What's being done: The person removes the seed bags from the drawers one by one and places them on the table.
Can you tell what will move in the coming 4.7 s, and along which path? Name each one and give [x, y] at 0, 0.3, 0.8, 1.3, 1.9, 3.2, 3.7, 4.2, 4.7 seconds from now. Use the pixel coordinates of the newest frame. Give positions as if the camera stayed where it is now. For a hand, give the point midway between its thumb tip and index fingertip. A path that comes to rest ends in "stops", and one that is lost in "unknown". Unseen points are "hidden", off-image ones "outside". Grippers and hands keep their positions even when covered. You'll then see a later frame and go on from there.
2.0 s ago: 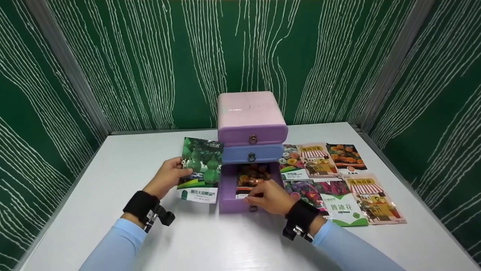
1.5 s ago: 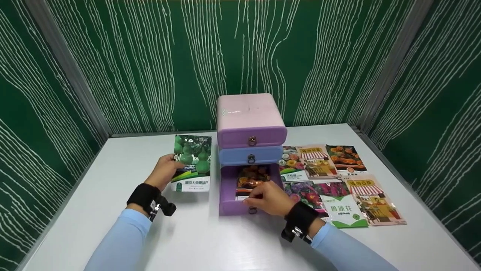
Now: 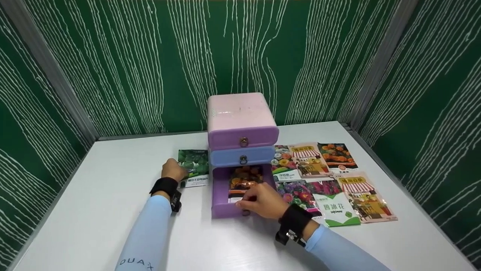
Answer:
left hand: [194, 169] [193, 167] [198, 160] [215, 165] [235, 169] [244, 175] [237, 168] [236, 169] [240, 171]
right hand: [249, 206] [249, 206] [248, 205] [249, 203] [264, 177] [267, 185] [272, 179] [268, 173] [267, 169]

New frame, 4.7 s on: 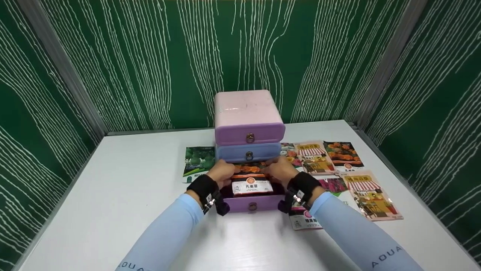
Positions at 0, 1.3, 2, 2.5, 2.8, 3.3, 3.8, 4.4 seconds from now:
orange marigold seed bag: [251, 175] [241, 188] [227, 185] [208, 188] [192, 185] [179, 165] [168, 158] [168, 159]
left hand: [246, 167] [245, 181] [232, 174] [214, 177] [201, 173] [183, 158] [172, 157] [168, 154]
right hand: [273, 166] [271, 184] [256, 186] [251, 197] [253, 199] stops

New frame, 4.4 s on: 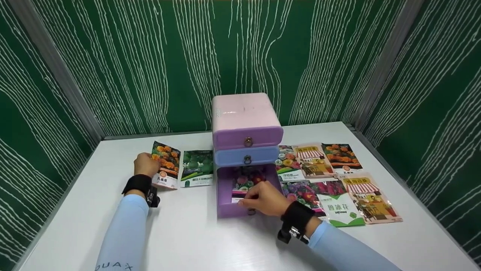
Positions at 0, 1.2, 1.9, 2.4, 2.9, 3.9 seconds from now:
left hand: [166, 159] [171, 169] [180, 157] [197, 149] [217, 161] [249, 179]
right hand: [252, 204] [252, 205] [250, 200] [261, 173] [273, 175] [269, 186]

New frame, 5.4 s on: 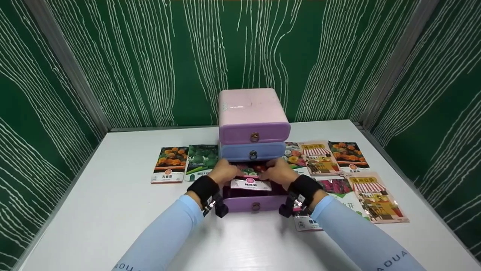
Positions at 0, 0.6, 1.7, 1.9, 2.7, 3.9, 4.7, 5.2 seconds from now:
pink and purple flower seed bag: [251, 174] [249, 176] [246, 188] [244, 185] [222, 172] [161, 156] [139, 158] [140, 162]
left hand: [252, 171] [250, 173] [241, 180] [240, 178] [220, 165] [162, 154] [133, 153] [136, 162]
right hand: [269, 174] [272, 172] [273, 183] [271, 181] [256, 188] [256, 200] stops

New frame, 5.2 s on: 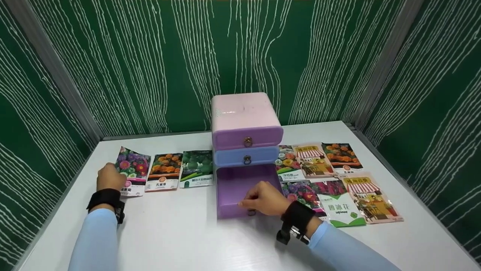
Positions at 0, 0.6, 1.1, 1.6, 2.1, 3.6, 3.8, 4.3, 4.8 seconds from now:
purple bottom drawer: [248, 197] [248, 197] [248, 197] [248, 197] [248, 197] [250, 196] [249, 194] [248, 191] [248, 183]
left hand: [129, 171] [136, 180] [137, 180] [145, 161] [177, 135] [226, 122] stops
right hand: [252, 206] [251, 206] [251, 206] [250, 203] [254, 193] [265, 212] [266, 208] [265, 202] [260, 190]

